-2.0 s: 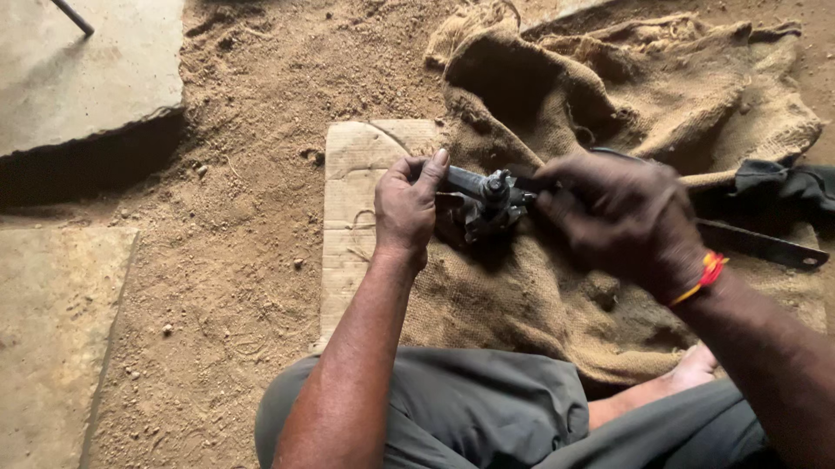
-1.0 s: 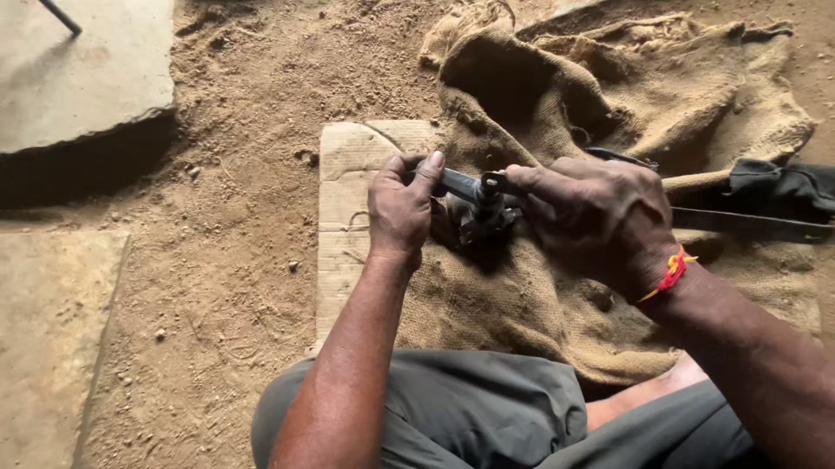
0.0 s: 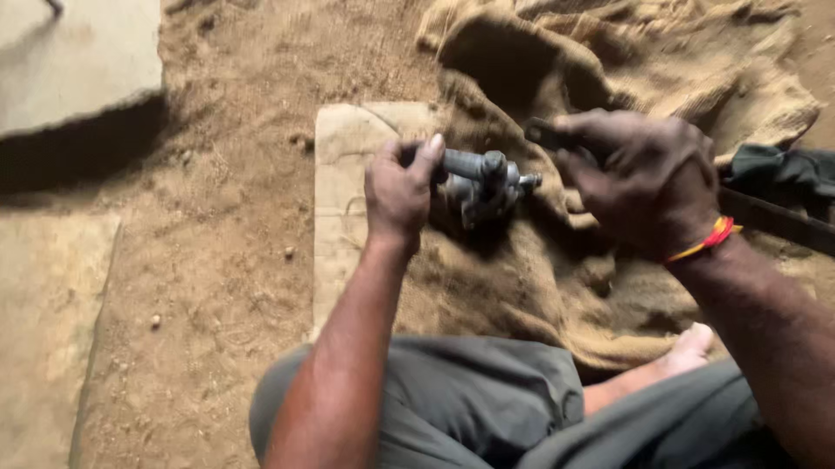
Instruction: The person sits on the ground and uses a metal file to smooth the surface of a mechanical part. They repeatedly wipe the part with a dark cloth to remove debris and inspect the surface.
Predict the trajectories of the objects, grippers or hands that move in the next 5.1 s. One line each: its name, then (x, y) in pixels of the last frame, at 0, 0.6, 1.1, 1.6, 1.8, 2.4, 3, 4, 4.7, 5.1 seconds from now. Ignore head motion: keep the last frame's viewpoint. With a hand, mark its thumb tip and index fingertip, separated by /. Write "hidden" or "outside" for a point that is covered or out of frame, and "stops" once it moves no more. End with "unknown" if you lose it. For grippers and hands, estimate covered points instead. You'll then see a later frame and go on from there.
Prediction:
metal mechanical housing with lever arm: (484, 185) (486, 189) (488, 187) (490, 187) (491, 190) (493, 199) (495, 197) (491, 192) (506, 191) (506, 182)
long flat metal file blade: (718, 198) (680, 213) (688, 212) (715, 215) (702, 222) (682, 209) (693, 213) (661, 228) hidden hidden
left hand: (433, 144)/(433, 156) (441, 144)/(439, 144) (443, 142)/(440, 149) (441, 148)/(441, 156) (445, 149)/(443, 154) (468, 165)/(474, 162) (447, 149)/(456, 154) (441, 144)/(447, 159) (447, 143)/(453, 160) (442, 128)/(451, 143)
right hand: (566, 149)/(560, 128) (536, 173)/(532, 154) (542, 171)/(538, 146) (555, 166)/(555, 147) (548, 183)/(547, 162) (539, 195)/(534, 175) (547, 184)/(539, 166) (535, 182)/(537, 156) (566, 392)/(553, 372) (556, 286)/(551, 272)

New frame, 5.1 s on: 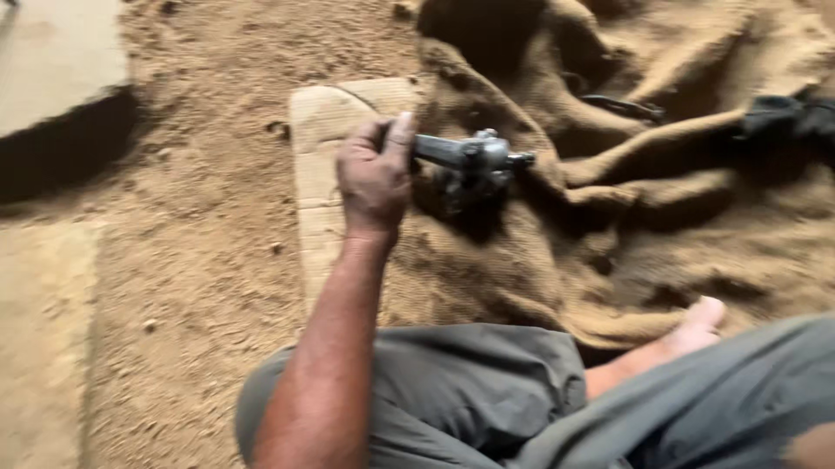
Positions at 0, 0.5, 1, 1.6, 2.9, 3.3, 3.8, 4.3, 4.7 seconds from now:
metal mechanical housing with lever arm: (474, 167) (459, 165) (459, 158) (458, 161) (476, 166) (476, 172) (458, 165) stops
long flat metal file blade: hidden (648, 196) (645, 199) (648, 187) (667, 175) (693, 177) (669, 169) (675, 164) (673, 160)
left hand: (403, 115)/(414, 131) (394, 114)/(408, 132) (390, 94)/(399, 121) (391, 94)/(400, 115) (419, 140)/(397, 138) (437, 149)/(408, 143) (431, 143)/(402, 149) (429, 148)/(399, 153) (423, 146)/(399, 151)
right hand: (525, 271)/(522, 257) (509, 160)/(504, 146) (499, 155)/(498, 143) (494, 156)/(507, 147) (521, 159)/(523, 150) (531, 153)/(532, 133) (498, 152)/(506, 140) (507, 138)/(522, 131) (504, 150)/(509, 144)

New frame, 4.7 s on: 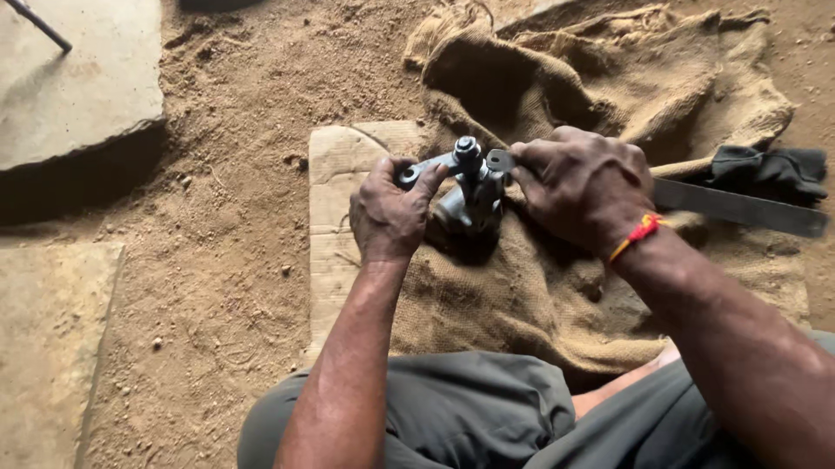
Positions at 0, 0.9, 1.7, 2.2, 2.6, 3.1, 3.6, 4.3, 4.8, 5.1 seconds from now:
long flat metal file blade: (660, 193) (650, 200) (661, 190) (680, 191) (679, 199) (679, 195) (651, 203) (709, 170) (666, 182) (665, 203)
left hand: (437, 173)/(413, 176) (444, 174)/(417, 176) (457, 181)/(429, 181) (466, 178)/(434, 178) (469, 180)/(434, 184) (471, 180)/(439, 183) (474, 184)/(440, 184) (471, 183)/(437, 184) (469, 185)/(444, 183) (464, 198)/(453, 174)
right hand: (511, 179)/(515, 174) (512, 166)/(513, 159) (511, 156)/(519, 140) (533, 145)/(536, 131) (523, 160)/(536, 153) (531, 155)/(540, 146) (543, 151)/(530, 134) (572, 175)/(565, 170) (525, 183)/(524, 171) (527, 175)/(538, 179)

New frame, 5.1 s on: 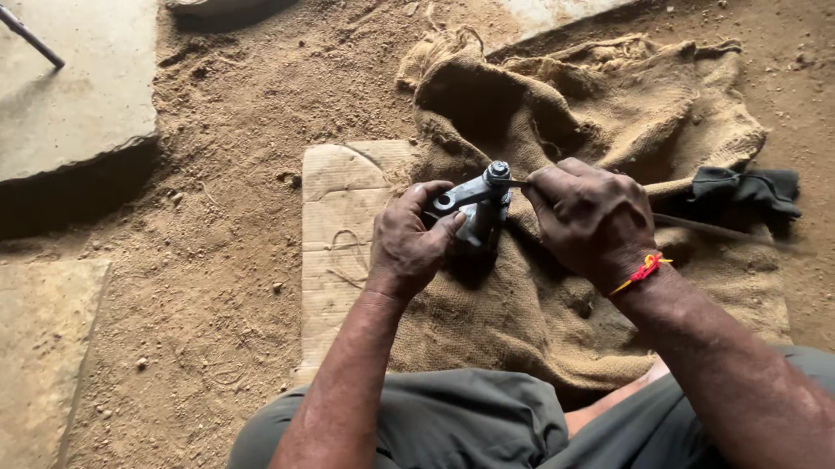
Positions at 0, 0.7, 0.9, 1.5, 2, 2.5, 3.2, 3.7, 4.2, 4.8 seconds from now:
long flat metal file blade: (661, 218) (643, 236) (647, 236) (646, 238) (628, 242) (622, 255) (621, 243) (546, 143) (677, 230) (650, 223)
left hand: (463, 211)/(452, 187) (469, 206)/(455, 184) (475, 209)/(461, 187) (478, 212)/(463, 186) (468, 200)/(453, 177) (470, 196)/(456, 175) (470, 198)/(453, 178) (457, 202)/(441, 181) (437, 196)/(420, 183) (450, 200)/(428, 187)
right hand: (526, 189)/(536, 192) (513, 186)/(529, 194) (513, 194)/(532, 205) (517, 191)/(533, 203) (507, 193)/(528, 205) (501, 198)/(518, 205) (499, 191)/(515, 199) (552, 157)/(546, 149) (542, 191)/(540, 185) (526, 190)/(522, 184)

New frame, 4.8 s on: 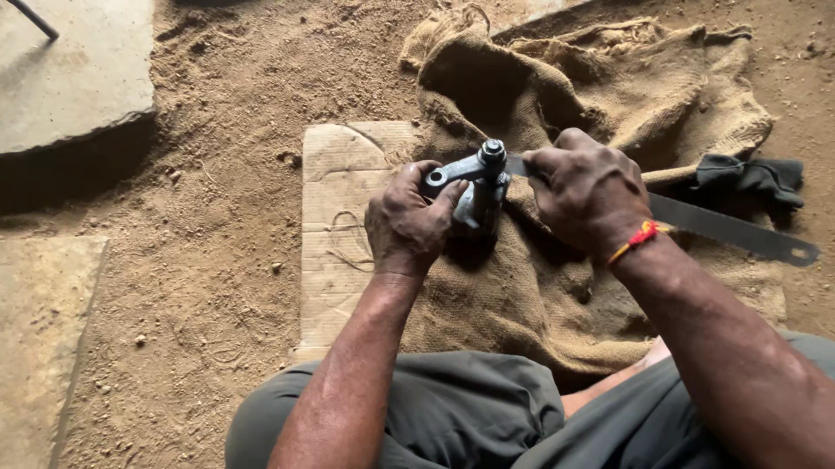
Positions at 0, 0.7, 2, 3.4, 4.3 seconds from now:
metal mechanical housing with lever arm: (478, 191) (470, 197) (464, 200) (461, 200) (456, 192)
long flat metal file blade: (658, 208) (661, 233) (629, 222) (636, 239) (481, 165)
left hand: (458, 182)/(435, 170) (428, 196)/(407, 178) (426, 201)/(411, 196) (436, 189)/(404, 192) (411, 170)/(384, 170)
right hand: (534, 174)/(530, 168) (552, 180)/(550, 165) (524, 183)/(511, 185) (511, 189)/(508, 190) (503, 182)/(488, 157)

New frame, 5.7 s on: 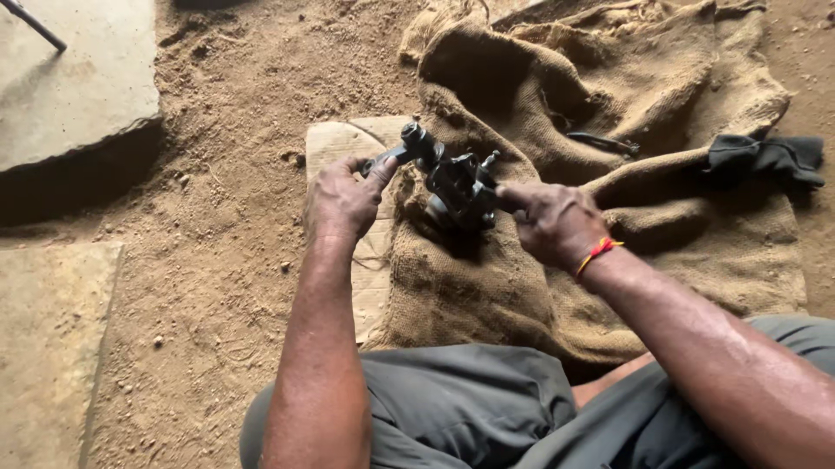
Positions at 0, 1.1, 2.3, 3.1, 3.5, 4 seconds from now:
long flat metal file blade: (496, 195) (645, 224) (627, 198) (621, 216) (590, 208) (592, 214)
left hand: (389, 166)/(364, 163) (375, 158)/(353, 161) (379, 159)/(358, 163) (380, 158)/(356, 161) (392, 157)/(369, 155) (406, 167)/(376, 162)
right hand: (519, 202)/(499, 195) (532, 195)/(519, 188) (504, 196)/(506, 181) (505, 198)/(502, 198) (572, 137)/(550, 124) (578, 125)/(559, 126)

